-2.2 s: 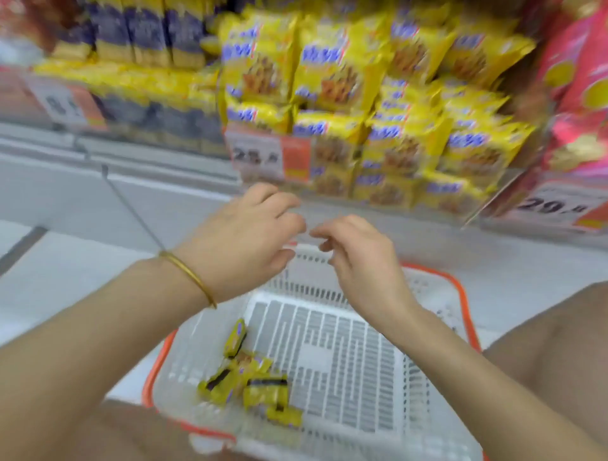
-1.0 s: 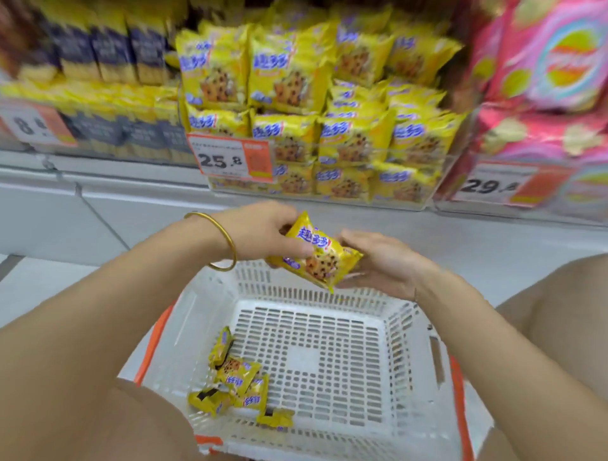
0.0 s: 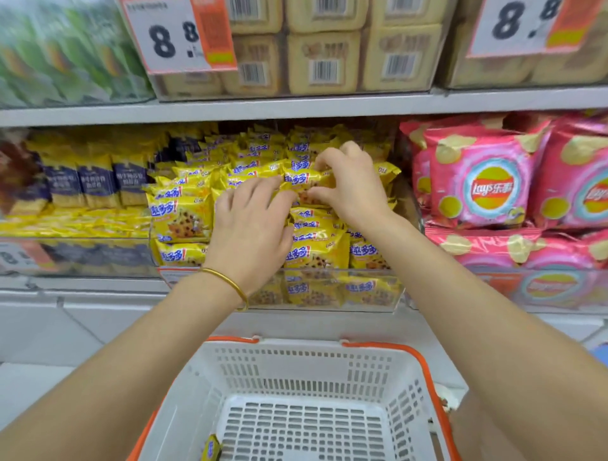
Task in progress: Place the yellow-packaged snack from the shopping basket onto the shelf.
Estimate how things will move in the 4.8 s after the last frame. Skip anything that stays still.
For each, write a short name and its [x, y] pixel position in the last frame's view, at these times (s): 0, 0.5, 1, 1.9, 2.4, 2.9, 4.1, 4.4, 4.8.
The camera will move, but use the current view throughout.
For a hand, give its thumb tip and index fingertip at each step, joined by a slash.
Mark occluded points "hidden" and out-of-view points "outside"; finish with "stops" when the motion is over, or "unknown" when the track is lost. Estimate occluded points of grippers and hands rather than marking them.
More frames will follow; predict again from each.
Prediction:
small yellow cookie packet: outside outside outside [325, 334] [373, 174] [354, 174] hidden hidden [361, 200]
small yellow cookie packet: outside outside outside hidden hidden hidden outside outside [312, 396]
left hand: [283, 231]/[288, 202] [237, 345]/[240, 330] [189, 425]/[196, 397] [324, 338]/[318, 309] [352, 185]/[341, 153] [334, 205]/[332, 178] [215, 433]/[220, 417] [235, 419]/[240, 401] [308, 388]/[307, 362]
right hand: [305, 189]/[316, 165] [279, 313]/[264, 303] outside [327, 373]/[334, 332] [388, 187]/[395, 147] [378, 168]/[378, 147] outside outside/[267, 460] [318, 377]/[305, 384]

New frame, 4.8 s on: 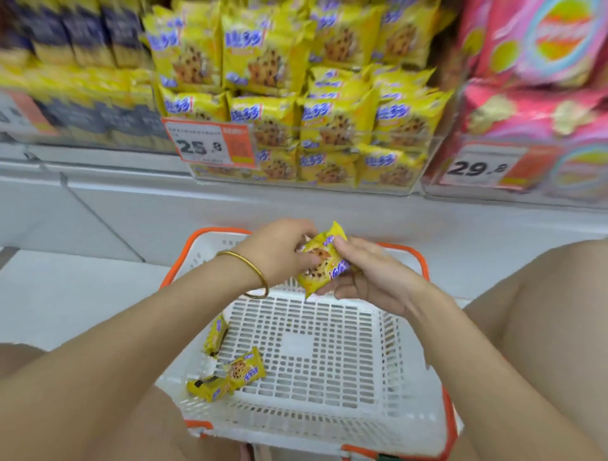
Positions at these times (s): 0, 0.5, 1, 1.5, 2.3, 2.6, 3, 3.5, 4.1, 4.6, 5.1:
small yellow cookie packet: [323, 259] [416, 1] [397, 34] [413, 44] hidden hidden hidden hidden hidden [403, 30] [389, 42]
small yellow cookie packet: [245, 369] [245, 369] [245, 369] [245, 369] [245, 369] [245, 369] [243, 384] [270, 327] [370, 29] [358, 32] [358, 34]
left hand: [319, 255]/[319, 236] [373, 38]/[374, 2] [353, 74]/[362, 46] [267, 223]/[271, 220] [207, 294]/[212, 284] [238, 288]/[242, 275] [233, 304]/[238, 292] [258, 305]/[260, 286] [354, 45]/outside [342, 30]/outside [327, 13]/outside
right hand: [331, 240]/[316, 250] outside [433, 19]/[414, 3] [325, 198]/[296, 172] [272, 368]/[266, 370] [283, 373]/[271, 349] [260, 377]/[254, 382] [272, 331]/[279, 324] [368, 43]/[397, 2] [433, 36]/outside [422, 13]/outside

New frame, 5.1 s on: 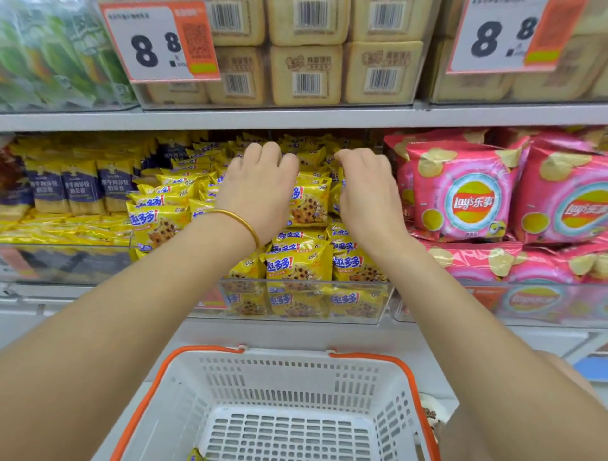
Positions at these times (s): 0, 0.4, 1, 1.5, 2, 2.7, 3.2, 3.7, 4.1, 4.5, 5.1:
small yellow cookie packet: [338, 196] [342, 199] [348, 204] [348, 204] [348, 204] [348, 204] hidden hidden hidden hidden hidden
small yellow cookie packet: outside outside outside outside outside [298, 398] [350, 216] [350, 209] [360, 208] stops
small yellow cookie packet: [196, 455] [196, 455] [196, 455] [196, 455] [196, 455] [196, 455] [196, 455] [196, 455] [196, 455] outside [206, 454]
left hand: [281, 189]/[290, 159] [297, 214]/[311, 164] [286, 235]/[294, 184] outside/[168, 436] outside/[158, 454] [305, 370]/[296, 349] [332, 214]/[313, 176] [305, 278]/[319, 257] [186, 427]/[191, 404] [136, 448]/[143, 430] [180, 433]/[181, 411]
right hand: [359, 183]/[342, 152] [338, 173]/[335, 163] [343, 188]/[325, 156] outside outside [306, 396]/[305, 344] [358, 227]/[369, 182] [383, 218]/[377, 187] [250, 408]/[231, 396] outside outside/[214, 437]

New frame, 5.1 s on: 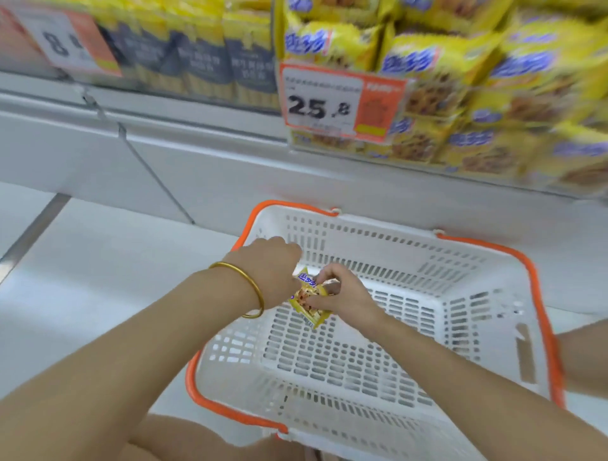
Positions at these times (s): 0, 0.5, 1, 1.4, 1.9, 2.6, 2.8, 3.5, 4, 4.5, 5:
small yellow cookie packet: [312, 298] [542, 227] outside outside [533, 7] [544, 17] stops
left hand: [300, 275]/[294, 256] [573, 167]/[586, 155] outside outside outside outside outside outside outside outside outside
right hand: [308, 303]/[318, 285] [591, 226]/outside outside outside outside outside outside outside outside outside outside

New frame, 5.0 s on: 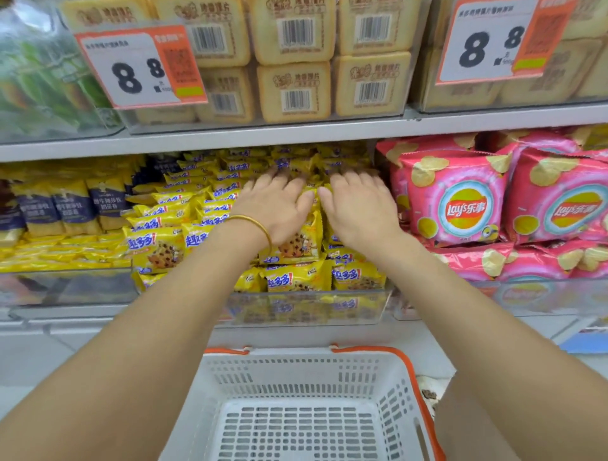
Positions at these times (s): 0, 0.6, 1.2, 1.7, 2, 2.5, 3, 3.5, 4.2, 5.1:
left hand: [311, 186]/[306, 169] [236, 194]/[222, 181] [212, 185]/[199, 190] [186, 179]/[181, 186] [189, 184]/[185, 180] [215, 212]/[219, 180] [249, 228]/[237, 210] [257, 279]/[257, 274] [251, 276]/[254, 275] [286, 252]/[281, 252]
right hand: [322, 186]/[336, 180] [272, 170]/[291, 164] [272, 169]/[295, 174] [197, 174]/[203, 171] [200, 177]/[213, 176] [272, 192]/[269, 184] [272, 245]/[278, 209] [321, 280]/[326, 272] [331, 279]/[336, 278] [352, 266]/[341, 255]

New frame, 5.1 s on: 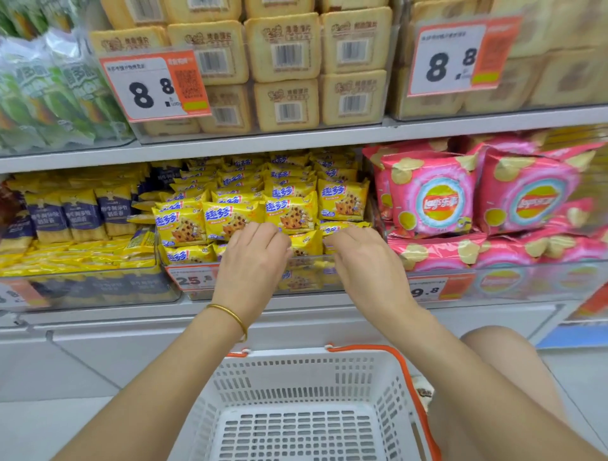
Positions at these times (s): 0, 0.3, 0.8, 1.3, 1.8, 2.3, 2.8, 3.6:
left hand: [284, 246]/[280, 246] [456, 202]/[450, 177] [463, 206]/[458, 162] [483, 212]/[477, 172] [471, 258]/[471, 256] [449, 245]/[457, 240] [461, 231]/[460, 227] [454, 200]/[450, 159]
right hand: [345, 259]/[334, 248] [536, 196]/[539, 171] [495, 164]/[521, 130] [521, 178]/[547, 138] [526, 269]/[536, 260] [507, 246]/[521, 240] [519, 224]/[525, 206] [464, 188]/[497, 139]

